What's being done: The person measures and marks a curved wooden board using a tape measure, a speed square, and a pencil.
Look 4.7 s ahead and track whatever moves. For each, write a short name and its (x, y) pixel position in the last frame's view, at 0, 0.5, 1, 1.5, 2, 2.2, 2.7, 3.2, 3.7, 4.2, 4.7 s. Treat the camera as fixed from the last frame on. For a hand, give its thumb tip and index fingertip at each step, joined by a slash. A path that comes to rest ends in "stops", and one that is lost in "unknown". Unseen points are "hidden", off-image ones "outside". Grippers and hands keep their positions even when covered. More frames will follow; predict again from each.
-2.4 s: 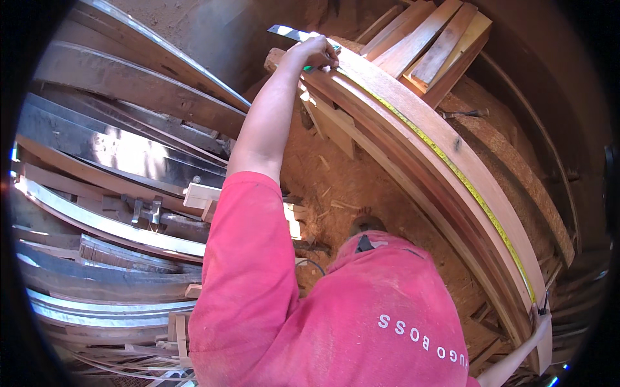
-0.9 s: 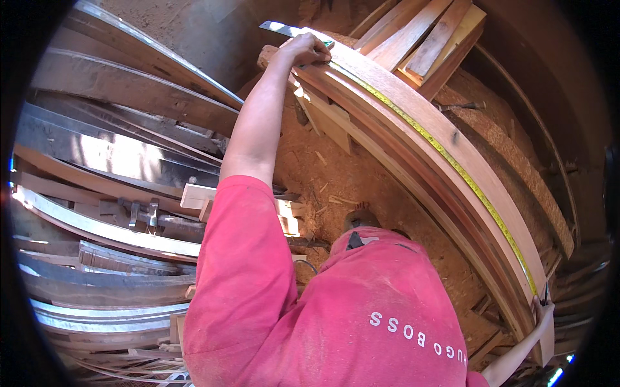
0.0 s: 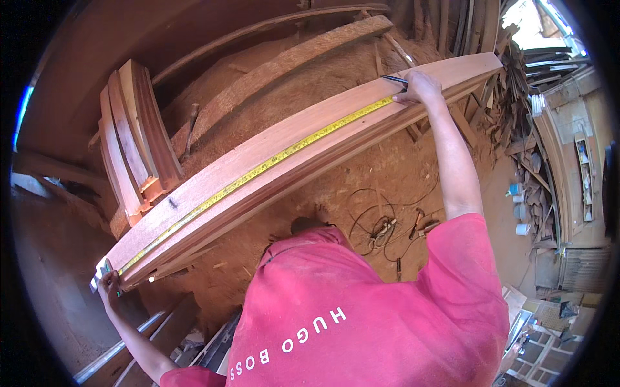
tape measure with black case and yellow blade: (401, 96) (412, 92) (336, 167) (231, 264) (258, 310) (263, 311) (245, 300) (168, 309) (264, 208) (393, 216) (395, 256)
try square with green handle and steel blade: (103, 273) (103, 273) (103, 273) (103, 273) (103, 273) (103, 273) (103, 273) (103, 273) (103, 273) (104, 272) (124, 211)
black pen: (394, 79) (400, 88) (361, 104) (289, 139) (318, 118) (318, 115) (340, 107) (382, 140) (289, 218) (383, 224) (386, 257)
left hand: (115, 272)/(117, 273) (115, 273)/(116, 271) (180, 256)/(178, 248) (217, 259)/(228, 249) (255, 304)/(255, 306) (264, 305)/(263, 308) (247, 294)/(246, 296) (161, 311)/(157, 301) (223, 217)/(241, 197) (112, 267)/(103, 260) (142, 234)/(125, 222)
right hand: (397, 100)/(409, 87) (406, 102)/(407, 88) (330, 184)/(341, 161) (263, 138)/(260, 154) (289, 129)/(291, 129) (292, 128)/(294, 127) (308, 118)/(311, 120) (370, 115)/(370, 102) (260, 225)/(258, 192) (383, 211)/(384, 210) (392, 245)/(391, 252)

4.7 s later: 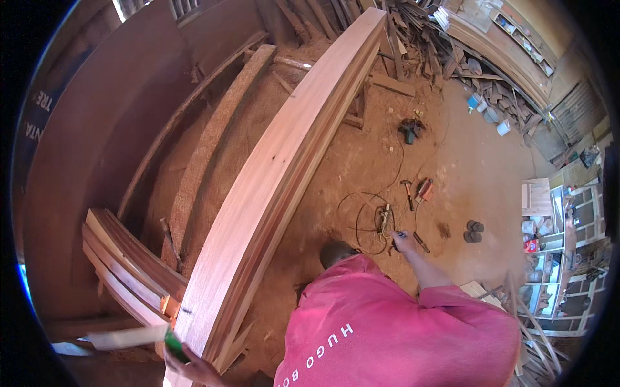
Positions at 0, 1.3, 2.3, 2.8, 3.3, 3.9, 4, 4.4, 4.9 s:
tape measure with black case and yellow blade: (399, 238) (354, 70) (320, 36) (322, 37) (323, 34) (320, 38) (320, 38) (320, 37) (301, 47)
try square with green handle and steel blade: (157, 338) hidden hidden hidden hidden hidden hidden hidden (243, 172)
black pen: (392, 244) (366, 69) (377, 7) (373, 10) (371, 8) (371, 10) (373, 9) (373, 10) hidden
left hand: (180, 347)/(162, 345) (371, 76)/(341, 64) (277, 120)/(271, 128) (288, 98)/(283, 108) (285, 100)/(284, 112) (281, 106)/(281, 116) (280, 107)/(280, 117) (281, 108)/(280, 117) (270, 124)/(268, 132)
right hand: (389, 231)/(395, 236) (351, 58)/(345, 65) (366, 5)/(366, 5) (364, 9)/(364, 8) (365, 8)/(364, 8) (364, 10)/(364, 10) (364, 8)/(364, 9) (365, 10)/(364, 9) (370, 10)/(369, 11)

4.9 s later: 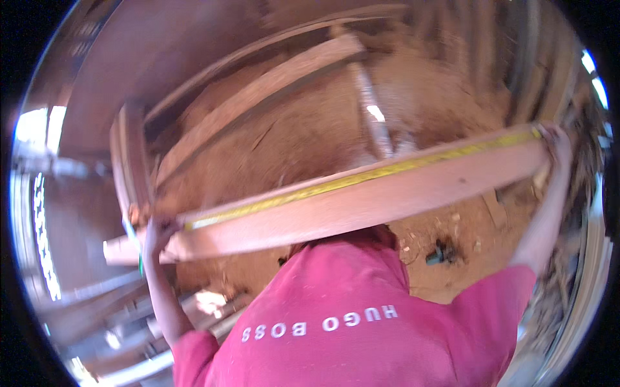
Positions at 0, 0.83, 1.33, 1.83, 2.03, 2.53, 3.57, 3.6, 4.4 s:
tape measure with black case and yellow blade: (169, 228) (175, 225) (176, 223) (181, 223) (183, 220) (189, 220) (189, 219) (188, 220) (158, 232)
black pen: hidden hidden hidden (501, 60) (269, 155) (244, 182) (244, 184) (244, 185) (252, 213)
left hand: (183, 220)/(178, 226) (187, 223)/(181, 224) (187, 222)/(178, 222) (190, 224)/(182, 225) (193, 220)/(186, 222) (193, 221)/(186, 222) (195, 221)/(185, 221) (194, 221)/(185, 221) (172, 228)/(168, 227)
right hand: (549, 131)/(547, 127) (552, 125)/(550, 122) (548, 126)/(548, 125) (519, 61)/(489, 50) (242, 171)/(245, 179) (234, 205)/(233, 202) (234, 205)/(233, 201) (233, 205)/(232, 201) (237, 213)/(239, 203)

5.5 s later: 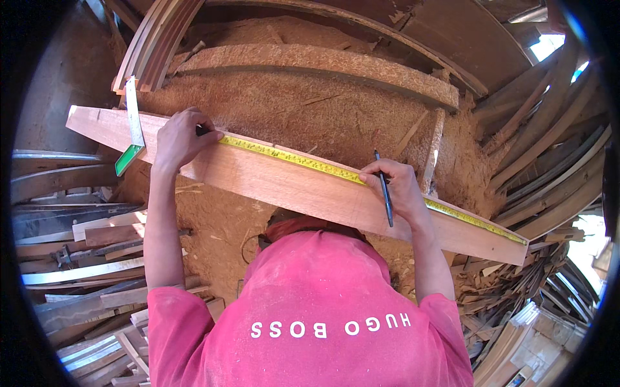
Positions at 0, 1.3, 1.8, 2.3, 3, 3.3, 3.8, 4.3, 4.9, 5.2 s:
tape measure with black case and yellow blade: (202, 131) (213, 133) (213, 133) (213, 134) (187, 140) (121, 120) (113, 130) stops
try square with green handle and steel blade: (136, 140) (136, 140) (136, 140) (136, 140) (136, 140) (136, 140) (136, 126) (161, 85) (251, 158) (249, 154)
black pen: (384, 189) (294, 122) (292, 123) (294, 123) (392, 233) (401, 247) (397, 292) (383, 309) (276, 257) (268, 201)
left hand: (217, 136)/(205, 132) (224, 136)/(212, 130) (223, 136)/(213, 128) (221, 136)/(213, 129) (214, 124)/(198, 117) (128, 104)/(128, 107) (134, 135)/(125, 126) (125, 90)/(129, 80) (243, 134)/(247, 121) (237, 139)/(245, 115)
right hand: (362, 178)/(367, 174) (258, 136)/(262, 135) (258, 138)/(262, 136) (258, 134)/(261, 132) (400, 207)/(403, 182) (409, 223)/(412, 200) (408, 275)/(413, 259) (402, 297)/(409, 281) (287, 240)/(290, 215) (258, 167)/(261, 165)

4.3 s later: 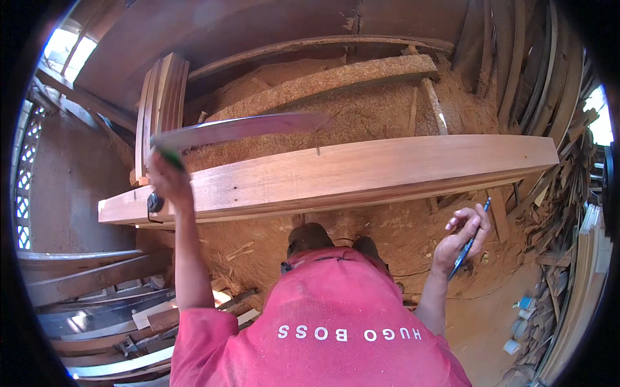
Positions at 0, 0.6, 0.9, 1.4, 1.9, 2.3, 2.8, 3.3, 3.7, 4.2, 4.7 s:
try square with green handle and steel blade: (203, 135) (296, 173) (292, 169) (292, 169) (293, 169) (293, 167) (353, 162) (367, 159) stops
black pen: (469, 240) (364, 228) (335, 195) (323, 177) (322, 180) (323, 184) (425, 205) (415, 169) (404, 166) (399, 168) (399, 174)
left hand: (168, 150)/(168, 142) (288, 156)/(286, 147) (284, 162)/(282, 143) (285, 161)/(283, 144) (285, 162)/(283, 146) (285, 162)/(284, 145) (344, 154)/(339, 134) (357, 150)/(353, 130) stops
right hand: (478, 219)/(476, 205) (368, 206)/(359, 194) (314, 173)/(315, 172) (305, 165)/(310, 163) (306, 166)/(311, 165) (308, 169)/(312, 169) (412, 181)/(418, 182) (396, 152)/(398, 152) (384, 152)/(389, 152) (382, 154)/(387, 154) (379, 157)/(387, 157)

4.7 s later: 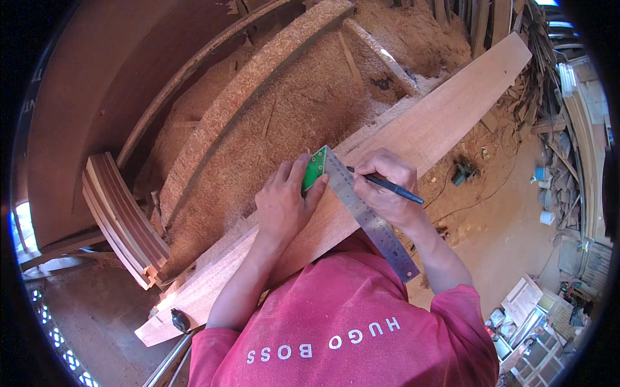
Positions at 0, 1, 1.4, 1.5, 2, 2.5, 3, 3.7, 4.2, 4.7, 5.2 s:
try square with green handle and steel blade: (337, 179) (253, 234) (257, 232) (260, 233) (261, 232) (264, 231) stops
black pen: (387, 185) (468, 175) (407, 179) (391, 174) (311, 158) (287, 181) (278, 180) (278, 184) (280, 182) (301, 124) (306, 105)
left hand: (324, 179)/(305, 156) (257, 262)/(250, 238) (251, 277)/(261, 231) (246, 275)/(263, 231) (243, 278)/(265, 236) (242, 278)/(267, 236) unknown
right hand: (355, 176)/(363, 170) (474, 153)/(450, 153) (408, 160)/(396, 162) (389, 153)/(380, 157) (310, 144)/(306, 153) (272, 212)/(276, 206) (268, 211)/(277, 207) (266, 212)/(278, 207) (264, 212)/(273, 210) (290, 145)/(294, 143) (298, 122)/(301, 120)

